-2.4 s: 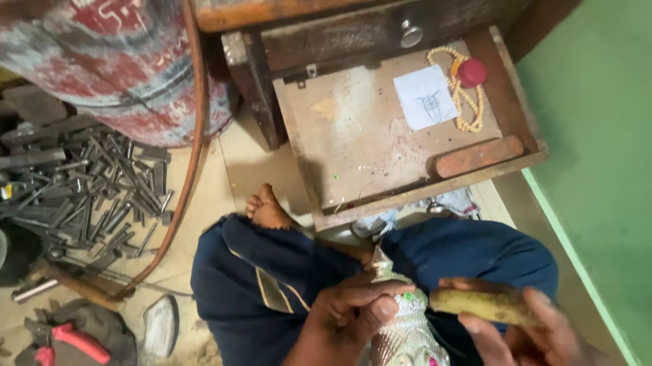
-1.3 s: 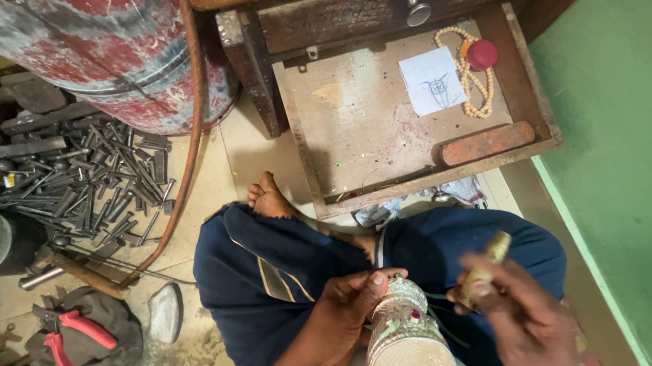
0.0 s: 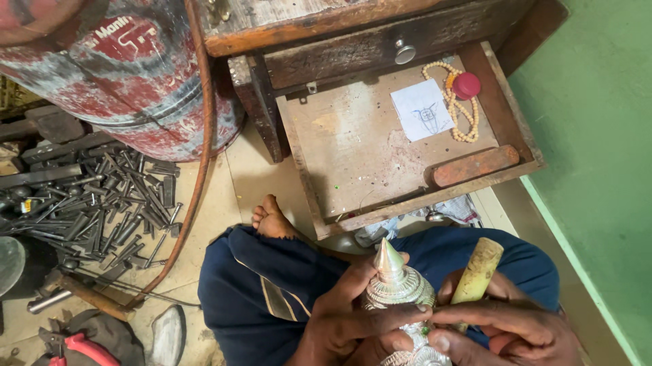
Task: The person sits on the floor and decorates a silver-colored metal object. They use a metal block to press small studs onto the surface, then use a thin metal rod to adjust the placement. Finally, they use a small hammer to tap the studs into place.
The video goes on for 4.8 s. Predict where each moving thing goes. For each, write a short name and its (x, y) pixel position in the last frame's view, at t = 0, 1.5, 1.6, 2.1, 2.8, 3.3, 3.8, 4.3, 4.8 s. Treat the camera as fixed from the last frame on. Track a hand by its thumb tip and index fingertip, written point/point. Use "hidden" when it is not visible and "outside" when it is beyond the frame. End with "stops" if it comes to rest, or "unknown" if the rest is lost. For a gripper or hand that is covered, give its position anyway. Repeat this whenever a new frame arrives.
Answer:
ornate silver crown with colored stones: (402, 310) (398, 321) (398, 322) (400, 329) (397, 339) stops
short yellowish stick: (476, 277) (443, 263) (439, 261) (435, 263) (480, 283) (487, 315) (464, 286) (467, 292) (533, 285)
left hand: (408, 345)/(417, 317) (368, 292)/(390, 284) (367, 287)/(390, 280) (358, 284)/(387, 275) (371, 304)/(393, 298) (372, 305)/(394, 299) (378, 308)/(398, 303) (379, 308)/(399, 303) (371, 316)/(394, 306)
right hand: (442, 342)/(432, 317) (431, 313)/(422, 295) (429, 311)/(420, 295) (432, 307)/(418, 291) (463, 313)/(506, 242) (468, 328)/(482, 280) (469, 312)/(495, 266) (467, 319)/(496, 277) (524, 307)/(565, 262)

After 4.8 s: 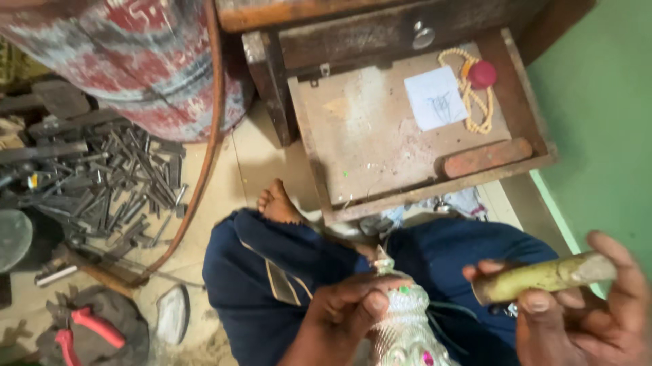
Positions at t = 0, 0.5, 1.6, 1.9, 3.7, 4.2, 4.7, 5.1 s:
ornate silver crown with colored stones: (403, 321) (406, 290) (400, 285) (396, 288) (363, 177) (261, 234) (215, 260) (197, 273)
short yellowish stick: (543, 279) (474, 285) hidden hidden (372, 292) stops
thin metal file: hidden hidden hidden hidden hidden outside outside (466, 312)
left hand: (379, 301)/(400, 294) (392, 318)/(414, 292) (402, 314)/(414, 272) (401, 306)/(421, 281) (357, 162)/(357, 130) unknown
right hand: (534, 299)/(578, 256) (481, 301)/(493, 250) (455, 299)/(448, 277) (433, 303)/(426, 282) (451, 339)/(436, 319) outside outside (537, 337)/(519, 321)

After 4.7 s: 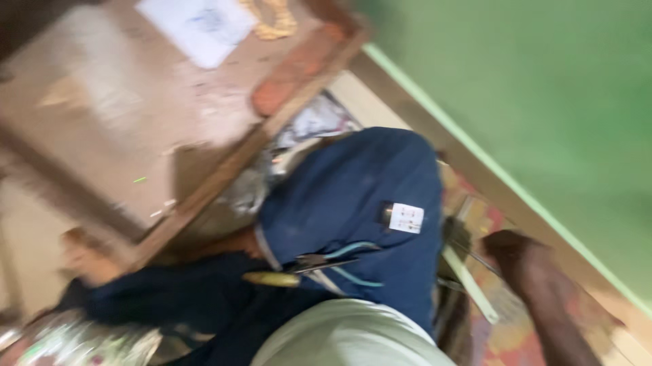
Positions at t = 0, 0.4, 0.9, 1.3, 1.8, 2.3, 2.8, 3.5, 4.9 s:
ornate silver crown with colored stones: (87, 344) outside (106, 253) (129, 125) (155, 118) (153, 110) (185, 124) (168, 102) (57, 9)
thin metal file: (483, 262) (352, 259) (342, 233) (336, 217) (165, 83) (135, 70) (218, 42) (320, 96) (409, 127)
left hand: (34, 347)/(44, 321) (14, 352)/(33, 331) (64, 266)/(30, 233) (106, 105)/(84, 73) (131, 89)/(108, 63) (117, 82)/(96, 59) (112, 99)/(109, 73) (142, 78)/(97, 51) (121, 64)/outside
right hand: (488, 242)/(482, 239) (424, 247)/(405, 235) (309, 273)/(303, 268) (370, 202)/(355, 180) (212, 120)/(202, 89) (199, 107)/(183, 80) (288, 99)/(273, 71) (366, 142)/(355, 119) (426, 147)/(430, 135)

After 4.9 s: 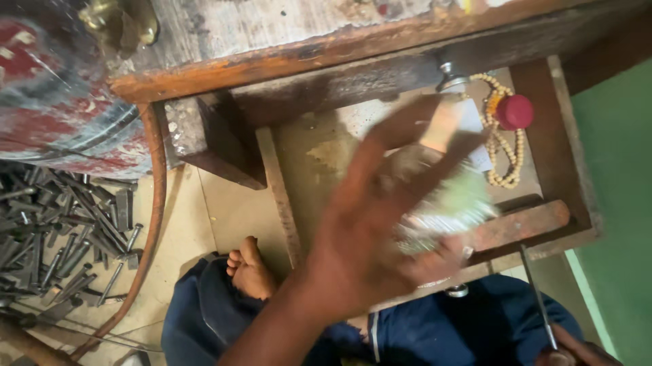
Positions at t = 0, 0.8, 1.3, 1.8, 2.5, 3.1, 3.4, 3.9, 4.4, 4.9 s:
ornate silver crown with colored stones: (440, 193) (381, 221) (381, 221) (381, 224) (378, 219) (377, 224) (376, 225) (381, 226) (378, 229) (373, 250)
thin metal file: (538, 297) (432, 230) (424, 224) (414, 226) (399, 212) (398, 211) (397, 207) (409, 220) (452, 252) (480, 233)
left hand: (444, 236)/(452, 167) (379, 197)/(381, 162) (381, 198)/(381, 174) (382, 199)/(380, 176) (381, 187)/(376, 169) (377, 193)/(370, 175) (379, 194)/(369, 174) (380, 198)/(375, 175) (376, 204)/(378, 179) (380, 235)/(366, 209)
right hand: (544, 324)/(552, 313) (451, 280)/(457, 255) (446, 275)/(452, 250) (435, 281)/(436, 253) (421, 275)/(415, 243) (421, 274)/(416, 242) (420, 270)/(415, 242) (430, 274)/(425, 245) (464, 293)/(461, 266) (478, 277)/(486, 251)

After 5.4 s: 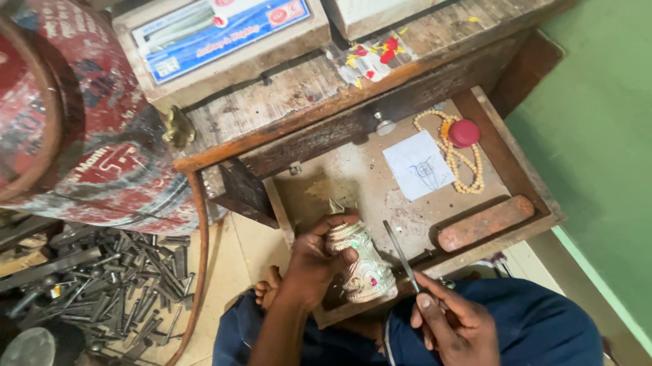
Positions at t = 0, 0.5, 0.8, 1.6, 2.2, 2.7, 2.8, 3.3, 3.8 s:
thin metal file: (401, 256) (374, 251) (369, 255) (359, 257) (367, 266) (355, 259) (369, 265) (373, 269) (490, 239)
right hand: (424, 301)/(418, 277) (398, 286)/(393, 264) (396, 293)/(390, 272) (390, 299)/(384, 277) (392, 298)/(385, 282) (395, 299)/(383, 277) (397, 296)/(387, 278) (408, 300)/(399, 287) (532, 281)/(510, 261)

